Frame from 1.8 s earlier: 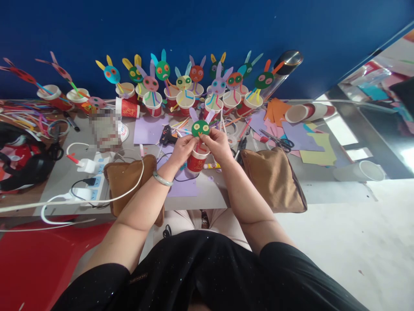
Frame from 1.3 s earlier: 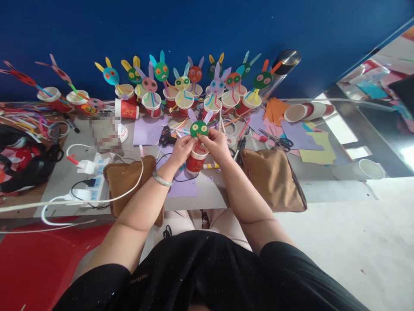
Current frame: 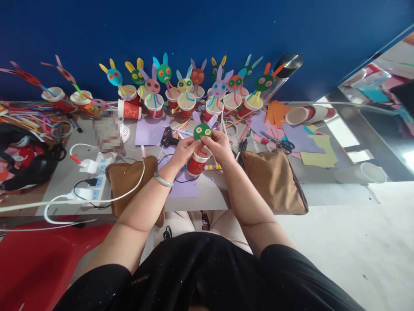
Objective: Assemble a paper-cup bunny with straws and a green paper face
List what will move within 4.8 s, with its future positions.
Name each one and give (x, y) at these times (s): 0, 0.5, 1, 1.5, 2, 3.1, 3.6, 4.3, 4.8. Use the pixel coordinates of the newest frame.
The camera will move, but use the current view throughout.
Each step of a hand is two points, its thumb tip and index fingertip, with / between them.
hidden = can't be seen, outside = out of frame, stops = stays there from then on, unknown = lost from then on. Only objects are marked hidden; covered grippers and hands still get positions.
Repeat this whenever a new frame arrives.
left hand: (206, 138)/(197, 149) (207, 139)/(200, 149) (206, 140)/(198, 149) (208, 142)/(203, 149) (210, 144)/(206, 151) (203, 142)/(200, 148) (202, 142)/(199, 148) (204, 142)/(200, 148) (189, 121)/(199, 133)
right hand: (201, 136)/(204, 140) (200, 134)/(208, 141) (201, 137)/(206, 141) (217, 121)/(217, 131) (219, 122)/(221, 132) (199, 139)/(202, 140) (199, 138)/(201, 139) (198, 138)/(203, 142) (205, 130)/(201, 135)

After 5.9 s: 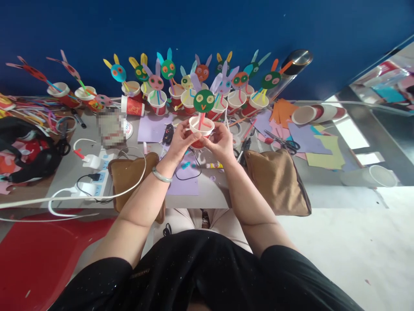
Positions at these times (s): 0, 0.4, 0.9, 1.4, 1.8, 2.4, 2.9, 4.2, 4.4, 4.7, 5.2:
red paper-cup bunny with green face and purple ears: (201, 126) (198, 126) (197, 126) (204, 134) (209, 139) (210, 139) (209, 138) (226, 136) (226, 136) (219, 136) (213, 136)
yellow glue stick: (215, 165) (215, 165) (215, 165) (216, 166) (234, 173) (227, 168) (230, 170) (258, 140) (257, 140) (239, 146) (219, 159)
left hand: (196, 131)/(193, 123) (202, 135)/(198, 122) (202, 137)/(196, 124) (210, 147)/(202, 130) (214, 152)/(206, 137) (213, 152)/(205, 134) (212, 154)/(204, 130) (199, 144)/(202, 131) (204, 140)/(205, 135) (214, 147)/(209, 134) (215, 154)/(209, 135)
right hand: (198, 137)/(204, 126) (195, 140)/(203, 120) (219, 170)/(217, 162) (220, 168)/(216, 164) (230, 174)/(229, 168) (221, 169)/(221, 169) (224, 170)/(229, 171) (236, 137)/(239, 141) (236, 138)/(240, 140) (223, 143)/(228, 144) (215, 157)/(212, 153)

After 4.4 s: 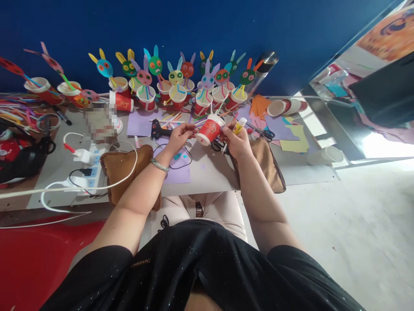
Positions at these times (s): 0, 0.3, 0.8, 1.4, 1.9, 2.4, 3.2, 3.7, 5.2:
red paper-cup bunny with green face and purple ears: (213, 126) (207, 126) (201, 126) (192, 118) (199, 127) (201, 130) (201, 137) (197, 133) (188, 124)
yellow glue stick: (239, 126) (224, 132) (208, 145) (209, 149) (206, 152) (206, 154) stops
small dark cutting pliers: (216, 138) (216, 138) (216, 138) (216, 138) (216, 138) (216, 138) (216, 138) (216, 138) (210, 124)
left hand: (194, 132)/(194, 127) (203, 136)/(198, 126) (204, 143)/(198, 127) (194, 130)/(191, 116) (196, 144)/(197, 120) (196, 143)/(197, 115) (200, 145)/(204, 120) (196, 138)/(198, 124) (185, 120)/(188, 118)
right hand: (222, 126)/(225, 130) (211, 133)/(215, 133) (204, 145)/(201, 142) (207, 153)/(208, 152) (207, 156)/(207, 153) (207, 157)/(207, 155) (207, 147)/(211, 140) (224, 135)/(224, 133) (210, 131)/(208, 131)

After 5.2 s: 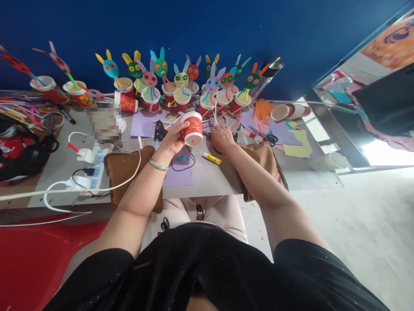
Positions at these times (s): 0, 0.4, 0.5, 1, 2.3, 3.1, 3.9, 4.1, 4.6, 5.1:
red paper-cup bunny with green face and purple ears: (193, 126) (194, 128) (194, 127) (195, 128) (197, 132) (197, 131) (201, 130) (203, 131) (205, 130) (215, 129)
small dark cutting pliers: (214, 127) (214, 147) (213, 153) (205, 159) (201, 155) (202, 158) (219, 139) (220, 141) (214, 143) (223, 142)
left hand: (190, 122)/(192, 120) (191, 123)/(195, 121) (191, 123)/(195, 121) (194, 127)/(199, 121) (198, 130)/(199, 128) (197, 130)/(199, 126) (206, 145)/(206, 125) (206, 145)/(206, 126) (194, 141)/(196, 122) (195, 151)/(202, 150)
right hand: (213, 134)/(211, 133) (216, 150)/(217, 152) (213, 157)/(214, 160) (208, 152)/(206, 165) (203, 149)/(202, 159) (204, 156)/(206, 165) (208, 139)/(220, 142) (208, 141)/(220, 144) (211, 141)/(211, 144) (222, 142)/(222, 144)

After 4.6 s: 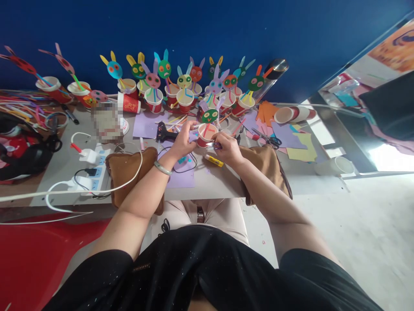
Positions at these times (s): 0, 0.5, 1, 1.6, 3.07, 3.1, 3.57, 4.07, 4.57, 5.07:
red paper-cup bunny with green face and purple ears: (207, 132) (218, 131) (210, 134) (229, 129) (201, 115) (200, 115) (192, 117) stops
small dark cutting pliers: (217, 145) (226, 145) (219, 148) (238, 149) (208, 128) (206, 128) (195, 128) (198, 125) (241, 141) (246, 137)
black hot glue gun: (164, 134) (164, 134) (158, 130) stops
left hand: (196, 142)/(199, 124) (197, 152)/(203, 151) (190, 143)/(189, 136) (194, 138)/(192, 124) (203, 160)/(201, 142) (203, 161)/(201, 143) (206, 158)/(201, 146) unknown
right hand: (213, 143)/(213, 146) (224, 144)/(224, 146) (216, 146)/(217, 149) (234, 144)/(239, 150) (207, 129)/(206, 130) (206, 129)/(205, 130) (196, 128)/(194, 129) (199, 127)/(196, 126) (235, 144)/(244, 143) (241, 135)/(247, 136)

